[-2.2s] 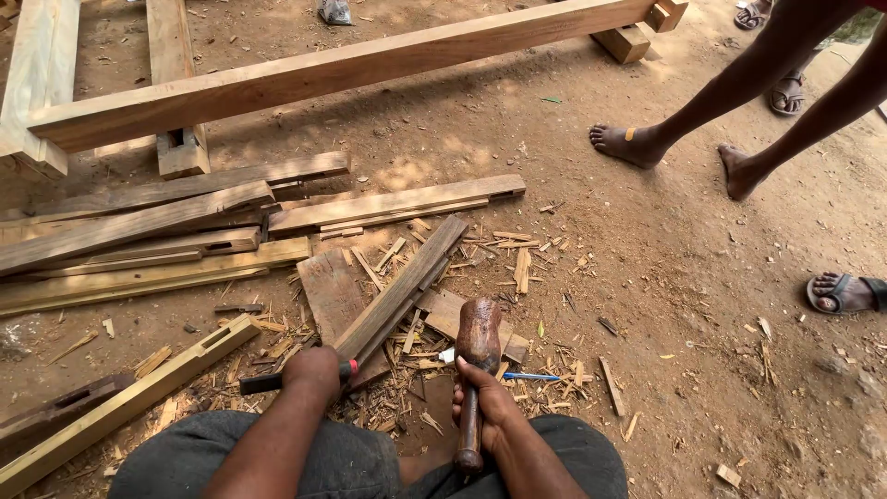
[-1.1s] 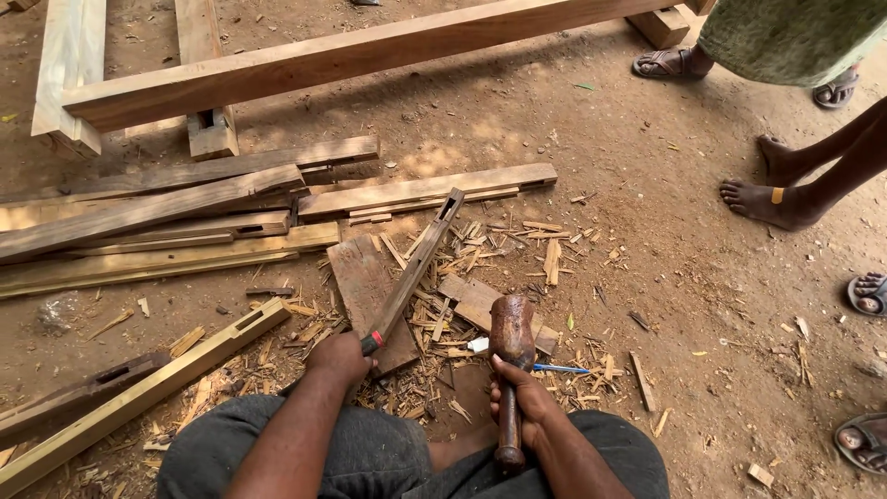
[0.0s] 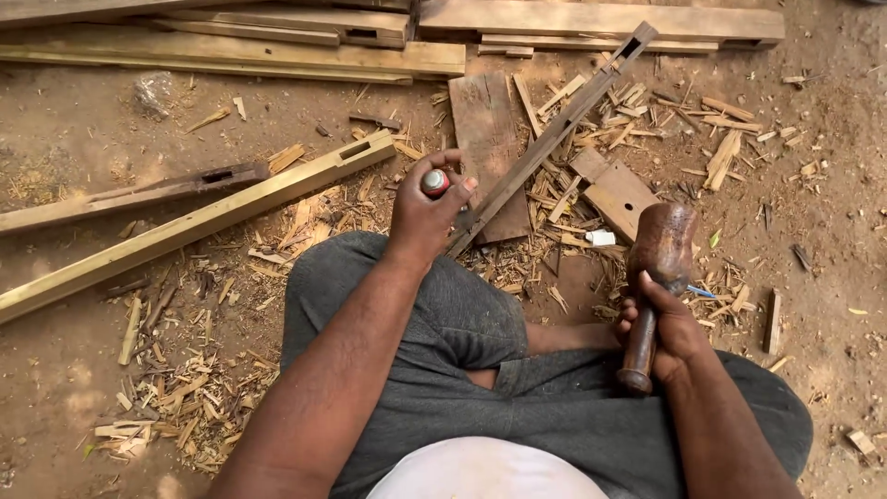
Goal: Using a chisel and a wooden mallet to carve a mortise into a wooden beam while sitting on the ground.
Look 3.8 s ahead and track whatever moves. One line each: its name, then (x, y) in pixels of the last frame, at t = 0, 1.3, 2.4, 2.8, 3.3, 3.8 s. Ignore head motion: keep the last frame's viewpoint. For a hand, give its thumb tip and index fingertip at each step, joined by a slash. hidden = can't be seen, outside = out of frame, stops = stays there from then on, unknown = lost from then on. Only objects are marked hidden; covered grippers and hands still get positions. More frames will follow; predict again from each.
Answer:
wooden mallet: (656, 280) (658, 279) (669, 252) (559, 178) (527, 203) (537, 211)
chisel with red and black handle: (438, 190) (454, 213) (460, 201) (466, 196) hidden hidden
left hand: (474, 184)/(460, 160) (475, 226)/(471, 215) (481, 215)/(477, 203) (485, 212)/(487, 196) (503, 204)/(506, 197) (508, 212)/(509, 203)
right hand: (644, 278)/(636, 286) (645, 277)/(639, 287) (636, 270)/(638, 274) (532, 242)/(574, 192) (513, 244)/(546, 181) (541, 225)/(561, 171)

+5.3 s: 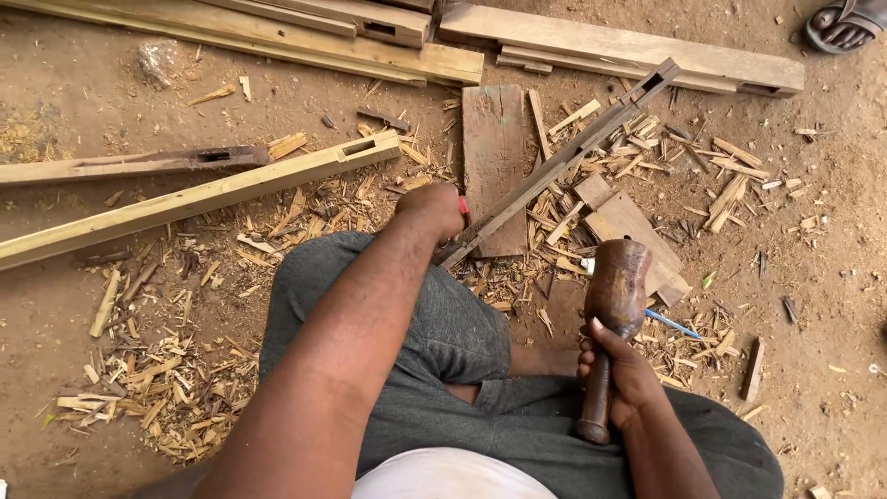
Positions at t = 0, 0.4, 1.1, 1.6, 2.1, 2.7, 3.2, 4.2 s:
wooden mallet: (611, 319) (609, 317) (607, 313) (606, 316) (605, 315) (603, 312) stops
chisel with red and black handle: (457, 209) (456, 214) (450, 217) (457, 212) (458, 219) (449, 227) (452, 229) (458, 241)
left hand: (457, 232)/(445, 219) (450, 230)/(442, 217) (471, 227)/(455, 219) (463, 238)/(441, 218) (448, 244)/(437, 222) (447, 253)/(441, 236) (455, 259)/(435, 215) (460, 268)/(426, 237)
right hand: (594, 326)/(587, 335) (594, 321)/(585, 330) (590, 319)/(580, 329) (589, 320)/(581, 329) (588, 318)/(582, 329) (585, 315)/(575, 324) (572, 308)/(570, 321) (576, 314)/(575, 325)

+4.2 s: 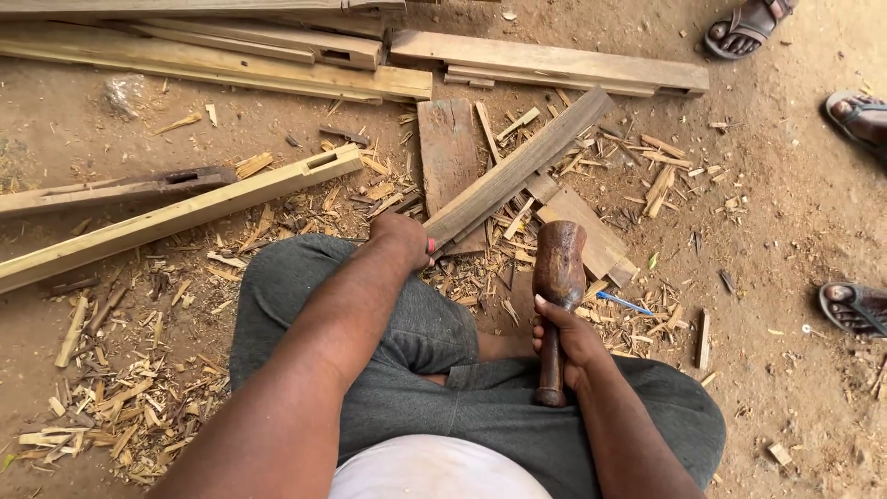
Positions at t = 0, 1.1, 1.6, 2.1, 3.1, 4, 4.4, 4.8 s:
wooden mallet: (557, 294) (626, 319) hidden hidden (666, 361) (665, 360) (599, 338) (629, 366)
chisel with red and black handle: (427, 245) (249, 319) (319, 311) (338, 258) (441, 223) (453, 275) (431, 257) (424, 226)
left hand: (431, 269)/(398, 244) (304, 303)/(282, 292) (365, 296)/(341, 276) (410, 273)/(399, 209) (461, 240)/(460, 223) (451, 292)/(463, 285) (445, 271)/(449, 260) (431, 238)/(433, 218)
right hand: (539, 299)/(539, 311) (625, 313)/(594, 323) unknown

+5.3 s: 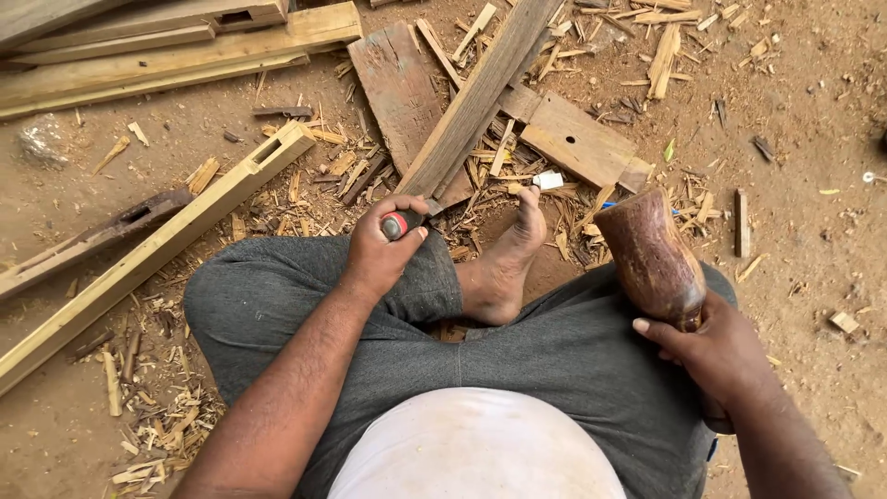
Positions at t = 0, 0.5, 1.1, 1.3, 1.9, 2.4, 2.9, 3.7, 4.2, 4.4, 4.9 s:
wooden mallet: (665, 280) (663, 276) (661, 275) (662, 275) (624, 285) (447, 261) (487, 287) (685, 312) stops
chisel with red and black handle: (405, 222) (408, 222) (410, 226) (408, 227) (414, 234) (421, 223) (427, 213) (406, 170) (443, 186) stops
left hand: (427, 233)/(424, 215) (431, 232)/(425, 223) (433, 232)/(427, 224) (432, 234)/(427, 225) (435, 237)/(432, 229) (433, 227)/(432, 210) (451, 224)/(439, 203) (444, 183)/(431, 173) (465, 208)/(456, 197) stops
right hand: (638, 327)/(668, 310) (637, 325)/(669, 307) (637, 323)/(669, 305) (637, 323)/(670, 308) (611, 339)/(657, 289) (495, 315)/(502, 249) (490, 311)/(515, 241) (656, 363)/(688, 364) (658, 362)/(695, 362) (658, 358)/(692, 356) (655, 357)/(690, 353)

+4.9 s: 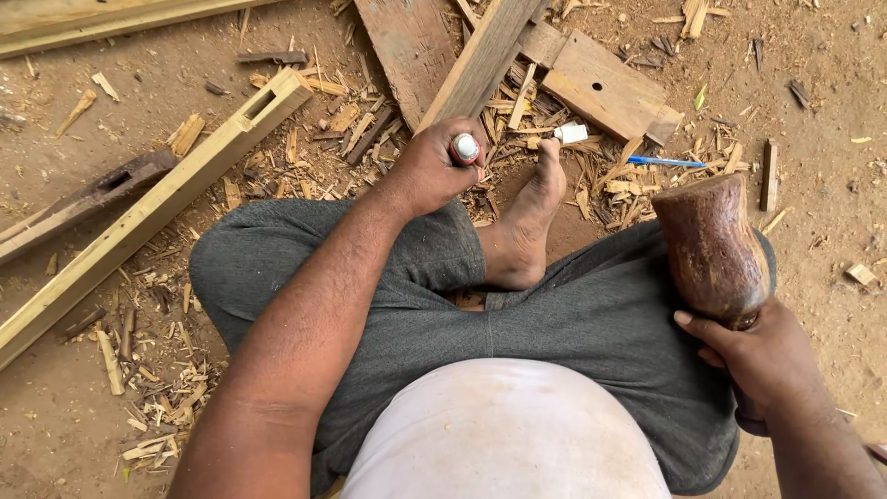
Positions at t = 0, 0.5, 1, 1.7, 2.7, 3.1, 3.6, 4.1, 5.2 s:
wooden mallet: (718, 273) (718, 271) (718, 269) (720, 269) (721, 274) (669, 185) (526, 183) (506, 201) (749, 252)
chisel with red and black handle: (464, 150) (463, 147) (462, 143) (466, 146) (472, 146) (473, 144) (452, 152) (431, 160) (404, 127)
left hand: (483, 173)/(478, 161) (484, 171)/(479, 159) (484, 169)/(479, 157) (484, 170)/(479, 156) (484, 168)/(483, 155) (486, 166)/(485, 152) (474, 169)/(478, 150) (459, 176)/(461, 165) (423, 149)/(400, 119)
right hand: (680, 323)/(714, 319) (681, 322)/(711, 320) (681, 321)/(711, 321) (681, 322)/(712, 322) (681, 325)/(716, 321) (582, 248)/(604, 235) (542, 241)/(580, 186) (533, 246)/(553, 206) (707, 286)/(719, 293)

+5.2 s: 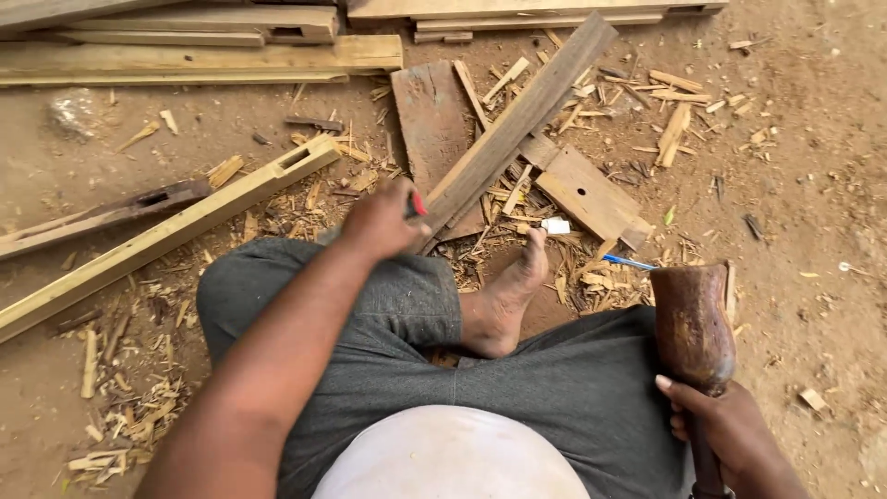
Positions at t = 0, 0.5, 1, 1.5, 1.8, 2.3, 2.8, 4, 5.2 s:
wooden mallet: (697, 358) (692, 346) (694, 349) (699, 337) (706, 330) (708, 333) (682, 320) (451, 149) (675, 328)
chisel with red and black handle: (413, 207) (425, 195) (385, 200) (369, 142) (366, 171) (365, 168) (371, 176) (396, 175) (370, 171)
dark mortised wooden beam: (513, 132) (508, 120) (499, 108) (480, 109) stops
left hand: (425, 227)/(411, 200) (421, 219)/(412, 179) (432, 222)/(414, 205) (398, 149)/(390, 132) (399, 181)/(389, 169) (400, 173)/(389, 170) (405, 181)/(392, 176) (423, 181)/(416, 175) (408, 181)/(404, 165)
right hand: (661, 384)/(673, 393) (657, 374)/(670, 378) (660, 374)/(672, 381) (665, 366)/(680, 373) (669, 361)/(685, 368) (671, 361)/(688, 368) (642, 357)/(671, 360) (445, 201)/(479, 138) (647, 371)/(675, 374)

